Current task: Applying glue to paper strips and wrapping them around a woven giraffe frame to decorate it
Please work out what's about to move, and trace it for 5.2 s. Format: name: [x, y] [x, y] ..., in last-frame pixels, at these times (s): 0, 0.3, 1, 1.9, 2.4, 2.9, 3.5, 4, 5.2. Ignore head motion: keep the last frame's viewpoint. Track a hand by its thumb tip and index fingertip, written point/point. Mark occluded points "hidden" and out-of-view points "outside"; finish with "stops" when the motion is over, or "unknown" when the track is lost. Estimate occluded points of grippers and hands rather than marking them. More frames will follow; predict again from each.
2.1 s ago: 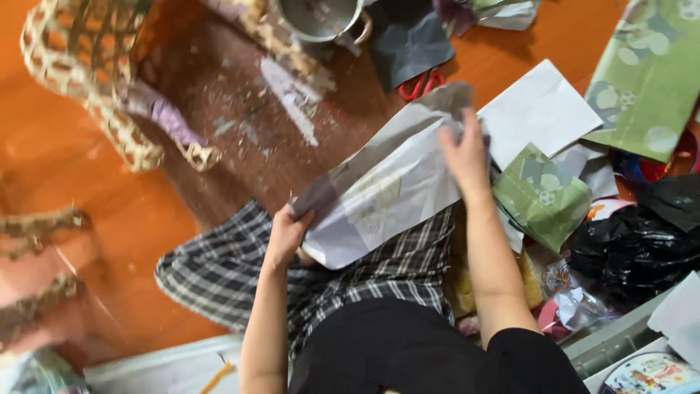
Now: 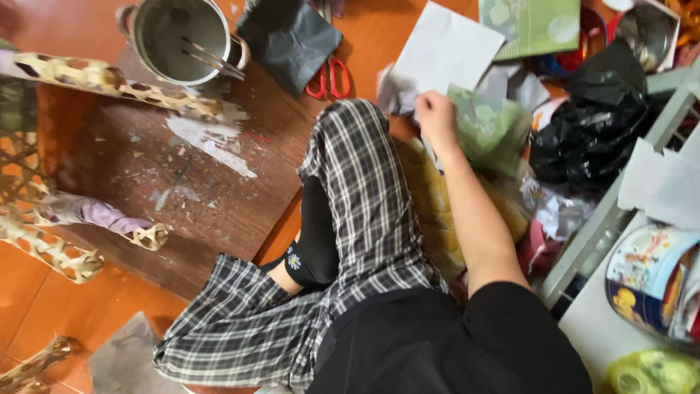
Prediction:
long grey paper strip: [396, 96] [321, 145] [305, 206] outside outside outside outside stops
stack of green patterned paper: [489, 131] [489, 131] [489, 131] [489, 131] [489, 131] [489, 131] [489, 131] [400, 154] [210, 224]
right hand: [419, 100]/[416, 104] [342, 172]/[349, 179] [367, 180]/[360, 163] [228, 240]/[193, 229] [231, 298]/[215, 297] [289, 237]/[277, 233] [384, 124]/[386, 109] [378, 185]/[376, 187] [244, 234]/[255, 228]

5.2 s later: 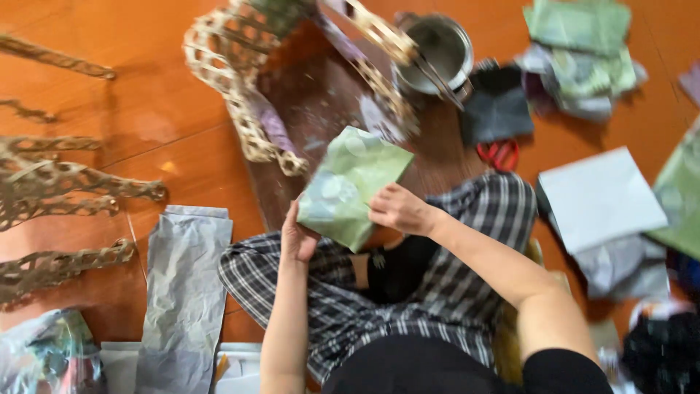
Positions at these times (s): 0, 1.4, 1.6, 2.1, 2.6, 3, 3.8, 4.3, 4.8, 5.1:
stack of green patterned paper: [352, 186] [337, 155] [337, 155] [338, 147] [337, 152] [331, 154] [333, 156] [338, 162] [349, 178] [350, 172]
long thin glue brush: [435, 79] hidden hidden [312, 144] [357, 212] [360, 150] [334, 141] [334, 189] [411, 97] [428, 101]
left hand: [302, 203]/[308, 198] [337, 191]/[334, 186] [340, 195]/[336, 187] [340, 193]/[338, 187] [333, 191]/[334, 186] [334, 195]/[334, 187] [334, 200]/[335, 191] [335, 196]/[334, 186] [339, 210]/[344, 200] [341, 200]/[332, 196]
right hand: [366, 212]/[374, 214] [409, 194]/[409, 180] [411, 241]/[407, 223] [346, 180]/[340, 157] [392, 248]/[384, 224] [388, 192]/[384, 167] [363, 176]/[355, 155] [370, 213]/[358, 194] [418, 120]/[410, 120] [440, 134]/[417, 132]

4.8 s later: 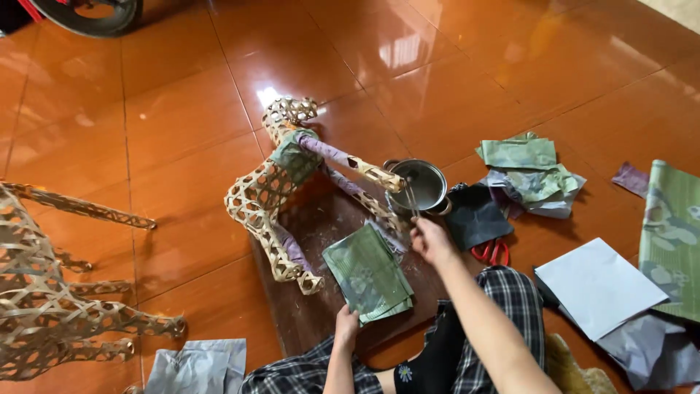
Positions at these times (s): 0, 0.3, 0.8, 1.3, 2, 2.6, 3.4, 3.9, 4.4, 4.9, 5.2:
woven bamboo giraffe frame: [279, 175] [279, 175] [279, 175] [279, 175] [279, 175] [279, 175] [279, 175] [279, 175] [279, 175] [302, 210] [301, 210]
stack of green patterned paper: [367, 274] [368, 268] [369, 268] [367, 264] [359, 258] stops
green patterned paper sheet: hidden hidden [367, 268] [366, 265] [359, 267] [379, 215] [362, 339] [317, 301] [316, 303] [305, 293] [300, 291]
left hand: [358, 309]/[362, 299] [360, 299]/[350, 296] [363, 306]/[356, 297] [355, 297]/[357, 295] [379, 310]/[373, 300] [368, 302]/[368, 295] [310, 313]/[299, 299] [287, 300]/[291, 303] [286, 292]/[295, 300] [302, 285]/[284, 275] [314, 275]/[290, 276]
right hand: [420, 217]/[414, 218] [442, 227]/[422, 228] [377, 321]/[367, 307] [373, 307]/[372, 303] [377, 289]/[375, 287] [388, 211]/[386, 211] [328, 310]/[327, 316] [287, 244]/[293, 246] [292, 258]/[292, 250] [289, 271]/[291, 247] [281, 272]/[280, 244]

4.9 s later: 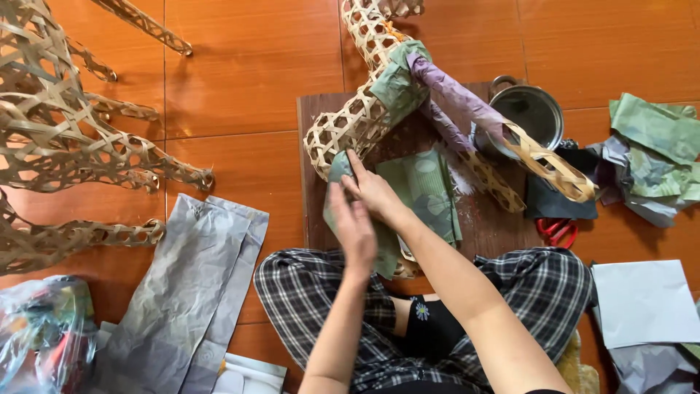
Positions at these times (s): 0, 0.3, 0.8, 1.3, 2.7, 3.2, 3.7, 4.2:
woven bamboo giraffe frame: [370, 109] [370, 110] [363, 107] [361, 113] [363, 117] [369, 107] [372, 104] [383, 96]
green patterned paper sheet: [355, 208] [353, 206] [351, 183] [358, 189] [369, 202] [365, 181] [372, 192] [375, 180]
left hand: [360, 202]/[340, 183] [374, 194]/[342, 183] [366, 191]/[334, 188] [385, 198]/[339, 182] [380, 188]/[355, 186] [355, 189]/[373, 191] [355, 209]/[369, 203] [377, 249]/[376, 231]
right hand: [343, 178]/[348, 150] [338, 179]/[341, 144] [358, 192]/[355, 171] [387, 255]/[385, 217] [380, 189]/[379, 191] [377, 197]/[387, 170] [474, 183]/[470, 178] [530, 142]/[522, 145]

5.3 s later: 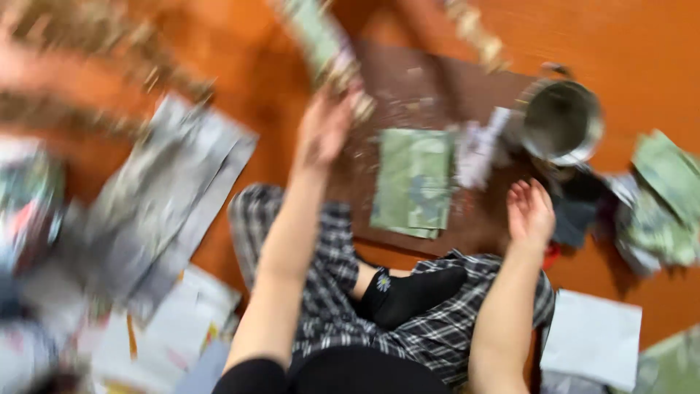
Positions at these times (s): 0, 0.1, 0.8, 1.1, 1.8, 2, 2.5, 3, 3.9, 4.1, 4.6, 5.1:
woven bamboo giraffe frame: [323, 38] outside stops
long grey paper strip: [148, 197] [148, 197] [123, 227] [134, 215] [155, 158] [258, 206] [417, 277] [430, 239] [381, 189] [389, 197] [380, 175] [386, 179]
green patterned paper sheet: [312, 31] [313, 24] outside stops
long thin glue brush: [537, 187] [537, 187] [537, 187] [537, 187] [537, 187] [537, 187] [537, 187] [537, 187] [537, 187] [537, 187] [537, 187] [524, 196]
left hand: [324, 98]/[331, 86] [329, 98]/[317, 79] [224, 173]/[213, 162] [239, 169]/[222, 161] [156, 163]/[152, 162] [271, 199]/[272, 192] [347, 256]/[355, 198] [367, 211]/[394, 208] [309, 154]/[304, 149] [313, 157]/[308, 154] [306, 155]/[304, 152] [307, 149]/[304, 146]
right hand: [533, 190]/[537, 181] [517, 198]/[521, 189] [474, 235]/[467, 236] [458, 232]/[456, 232] [411, 233]/[405, 234] [363, 252]/[381, 204] [423, 258]/[426, 246] [427, 247]/[437, 223] [482, 217]/[499, 205] [424, 206]/[417, 195] [453, 181]/[467, 165] [536, 190]/[537, 189]

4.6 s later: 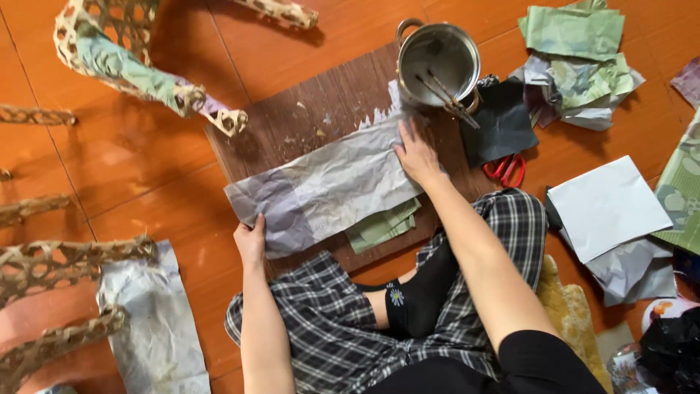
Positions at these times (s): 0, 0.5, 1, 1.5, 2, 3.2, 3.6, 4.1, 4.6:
long grey paper strip: [323, 188] [334, 185] [333, 172] [342, 173] [341, 177] [336, 176] [340, 170] [346, 169] [359, 168]
long thin glue brush: [448, 101] [443, 116] [437, 133] [427, 162] hidden [476, 129] [447, 138] [412, 148] [283, 203]
left hand: [261, 214]/[259, 214] [258, 210]/[255, 209] [276, 215]/[257, 206] [279, 215]/[263, 209] [277, 218]/[264, 210] [274, 218]/[261, 209] [273, 202]/[260, 202] [278, 210]/[267, 208] [289, 219]/[285, 211]
right hand: [393, 146]/[395, 126] [463, 104]/[463, 102] [448, 173]/[440, 163] [423, 185]/[421, 181] [435, 227]/[415, 202] [496, 170]/[496, 157] [448, 99]/[448, 101] [426, 181]/[415, 176] [331, 216]/[307, 203]

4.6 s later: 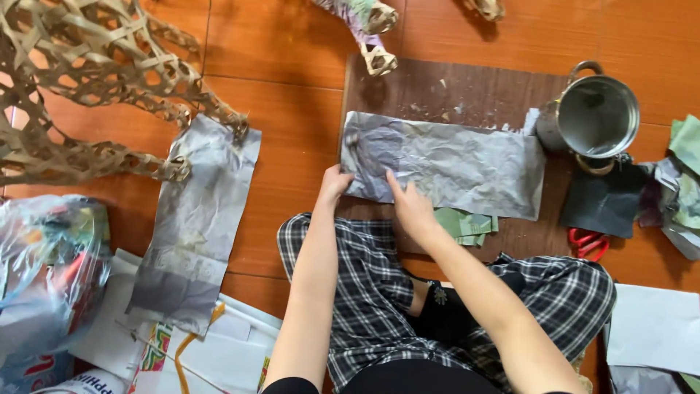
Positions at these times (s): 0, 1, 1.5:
long thin glue brush: [370, 162] [385, 193] [504, 201]
right hand: [402, 196]/[388, 173] [405, 219]/[399, 204] [477, 231]/[478, 219]

